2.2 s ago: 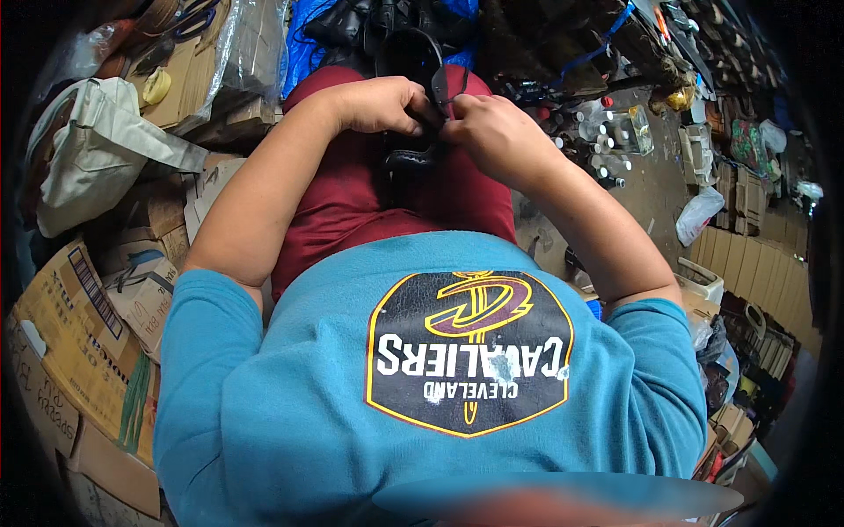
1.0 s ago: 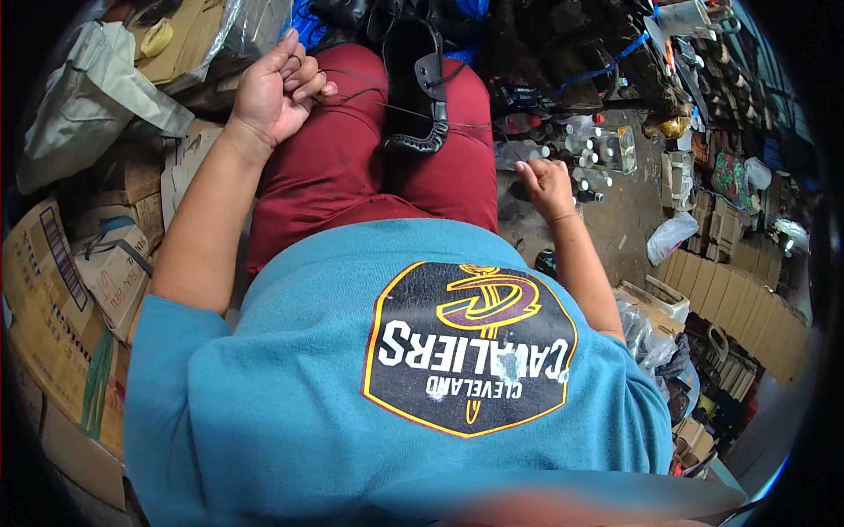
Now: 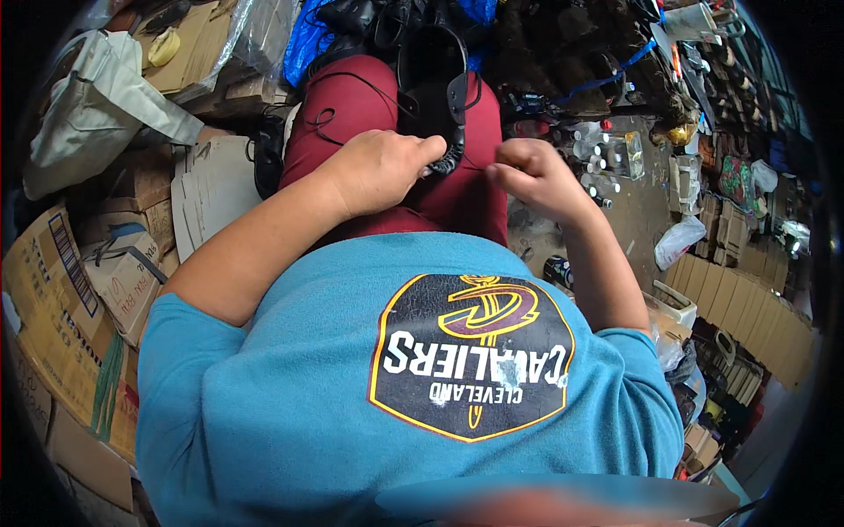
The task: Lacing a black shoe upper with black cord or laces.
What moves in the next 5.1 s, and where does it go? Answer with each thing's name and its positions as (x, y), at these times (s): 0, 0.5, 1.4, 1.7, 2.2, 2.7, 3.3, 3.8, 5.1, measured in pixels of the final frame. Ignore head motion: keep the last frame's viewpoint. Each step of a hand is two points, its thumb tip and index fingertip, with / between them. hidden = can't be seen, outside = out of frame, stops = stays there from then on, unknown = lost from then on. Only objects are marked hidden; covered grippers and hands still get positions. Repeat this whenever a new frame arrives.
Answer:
black stitching cord with needles: (346, 87) (463, 138) (466, 132) (466, 134) (467, 133) (465, 132) (463, 135) (463, 132) (443, 127)
left hand: (419, 174)/(436, 152) (442, 121)/(454, 81) (442, 118)/(453, 112) (444, 118)/(458, 115) (447, 121)/(458, 121) (445, 121)/(458, 121) (447, 125)/(459, 123) (446, 129)/(455, 119) (411, 127)/(424, 120)
right hand: (491, 174)/(513, 182) (488, 152)/(471, 138) (493, 150)/(472, 133) (491, 155)/(475, 138) (484, 151)/(473, 134) (485, 149)/(471, 135) (481, 158)/(472, 139) (481, 141)/(470, 133) (492, 141)/(462, 128)

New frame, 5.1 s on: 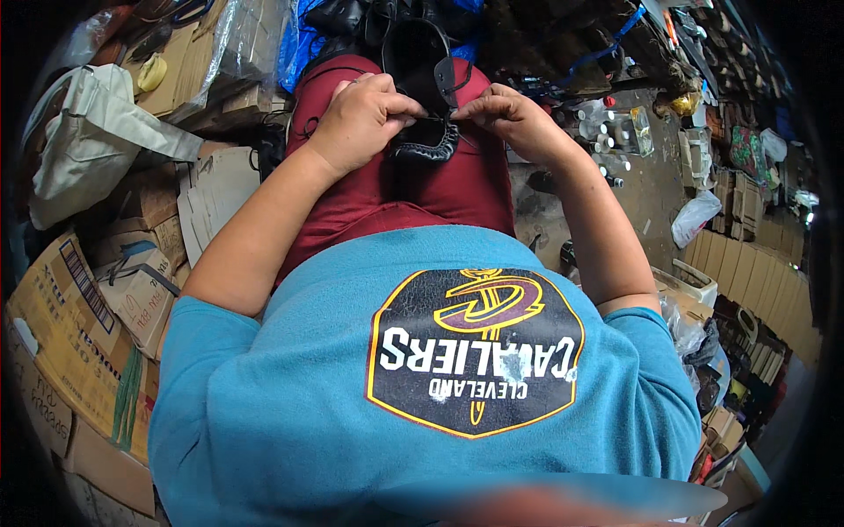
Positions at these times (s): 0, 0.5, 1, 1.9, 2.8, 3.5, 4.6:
black stitching cord with needles: (438, 117) (441, 118) (447, 114) (463, 131) (436, 125) (402, 122) (450, 121)
left hand: (404, 121)/(417, 112) (419, 127)/(429, 118) (428, 121)/(427, 107) (423, 130)/(423, 124) (382, 137)/(394, 129) (231, 151)/(227, 146) (426, 124)/(442, 117)
right hand: (490, 127)/(457, 117) (474, 131)/(453, 119) (459, 123)/(448, 110) (481, 153)/(485, 146) (479, 123)/(469, 118) (578, 155)/(578, 147) (470, 130)/(460, 121)

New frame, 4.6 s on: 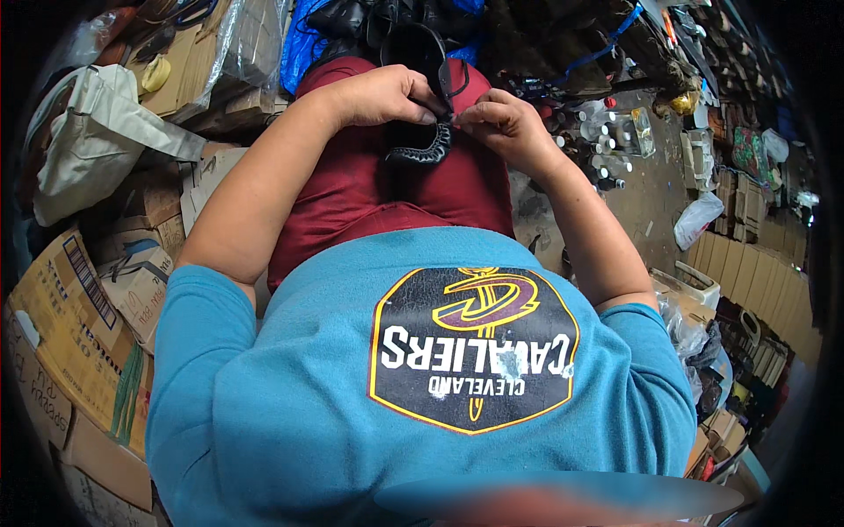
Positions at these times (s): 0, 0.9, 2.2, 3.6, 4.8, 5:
black stitching cord with needles: (450, 121) (451, 127) (405, 103) (459, 113) (436, 115) (437, 115)
left hand: (426, 125)/(442, 117) (401, 119)/(406, 79) (415, 166)/(417, 123) (430, 110)/(443, 95) (398, 120)/(410, 112) (398, 120)/(408, 110)
right hand: (470, 131)/(459, 122) (467, 127)/(469, 126) (531, 98)/(525, 98) (479, 121)/(466, 111) (479, 122)/(459, 117) (482, 123)/(460, 116)

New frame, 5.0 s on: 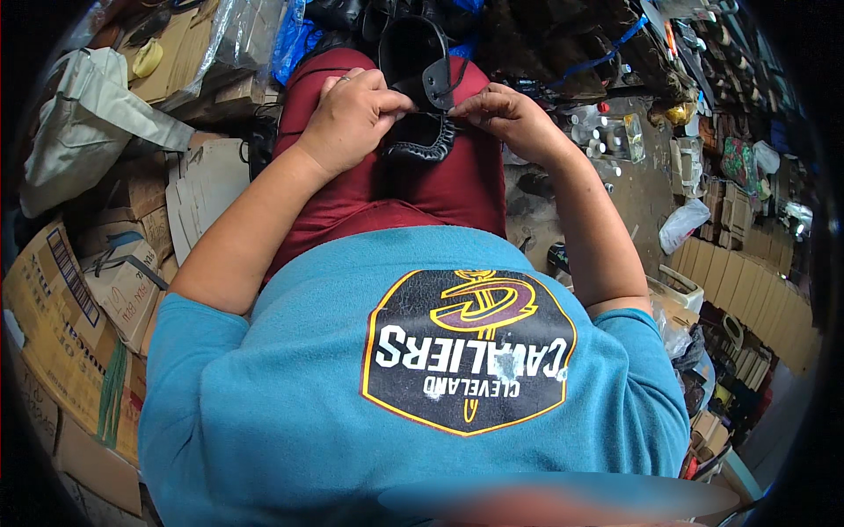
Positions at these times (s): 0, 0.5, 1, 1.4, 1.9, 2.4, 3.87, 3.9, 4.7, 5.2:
black stitching cord with needles: (433, 112) (437, 112) (441, 112) (446, 109) (458, 111) (461, 103) (392, 110) (395, 110) (453, 110) (447, 115)
left hand: (393, 116)/(404, 106) (397, 116)/(408, 107) (406, 121)/(410, 104) (422, 113)/(425, 97) (411, 116)/(408, 109) (417, 120)/(416, 113) (206, 142)/(200, 125) (237, 125)/(233, 101) (436, 110)/(449, 98) (423, 119)/(448, 114)
right hand: (478, 122)/(456, 114) (473, 122)/(453, 113) (463, 128)/(451, 110) (452, 119)/(448, 106) (465, 122)/(469, 117) (500, 87)/(505, 79) (590, 172)/(586, 159) (575, 160)/(569, 146) (464, 117)/(460, 111) (474, 125)/(456, 118)

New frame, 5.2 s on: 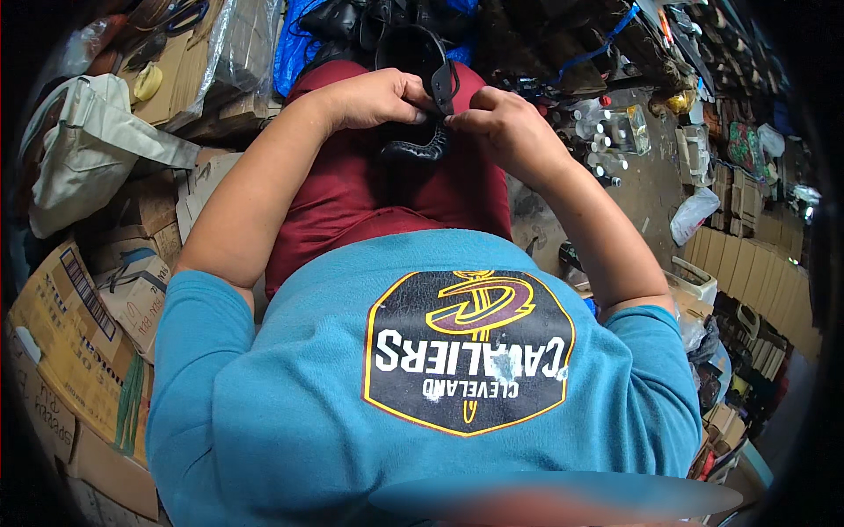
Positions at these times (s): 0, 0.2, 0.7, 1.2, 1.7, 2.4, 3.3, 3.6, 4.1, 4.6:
black stitching cord with needles: (444, 120) (440, 111) (443, 114) (404, 81) (483, 111) (471, 137) (454, 122) (480, 120) stops
left hand: (421, 126)/(447, 119) (416, 123)/(435, 112) (393, 146)/(388, 128) (310, 27)/(302, 73) (434, 68)/(417, 62) (428, 127)/(432, 112) (415, 122)/(432, 104) (452, 113)/(461, 106) (446, 116)/(460, 109) (447, 117)/(461, 114)
right hand: (472, 128)/(454, 122) (461, 126)/(450, 124) (510, 114)/(501, 117) (518, 155)/(532, 160) (567, 117)/(557, 116) (480, 167)/(489, 170) (482, 132)/(463, 120) (499, 127)/(480, 116) (494, 121)/(485, 119) (492, 122)/(480, 117)

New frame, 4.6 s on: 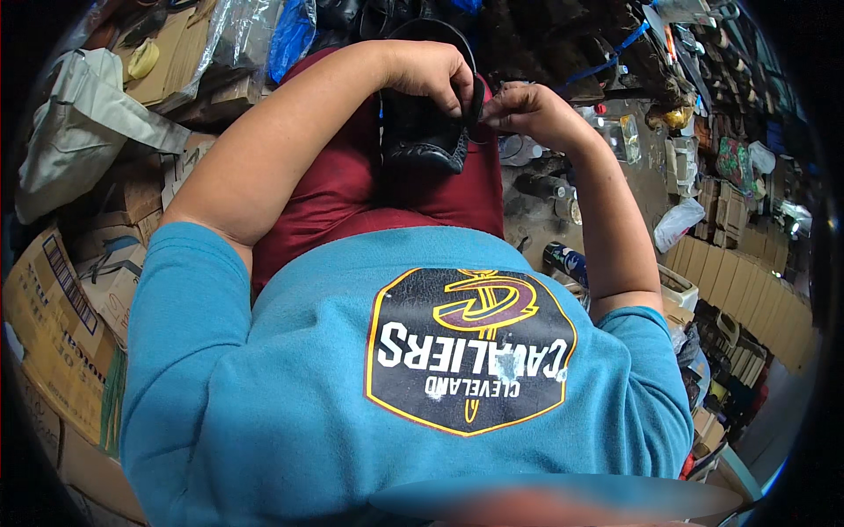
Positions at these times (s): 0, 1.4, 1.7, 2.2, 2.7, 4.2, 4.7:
black leather shoe upper: (429, 101) (423, 87) (427, 88) (426, 89) (423, 88) stops
black stitching cord with needles: (479, 125) (405, 107) (438, 105) (433, 104) (444, 109) (449, 103) (449, 102)
left hand: (451, 116)/(464, 113) (376, 113)/(386, 106) (401, 111)/(415, 100) (398, 109)/(414, 99) (405, 117)/(418, 106) (422, 105)/(417, 96) (409, 115)/(415, 103)
right hand: (494, 124)/(483, 118) (486, 127)/(476, 83) (480, 115)/(477, 86) (477, 102)/(473, 82) (479, 106)/(473, 84) (477, 111)/(460, 100) (476, 112)/(460, 99)

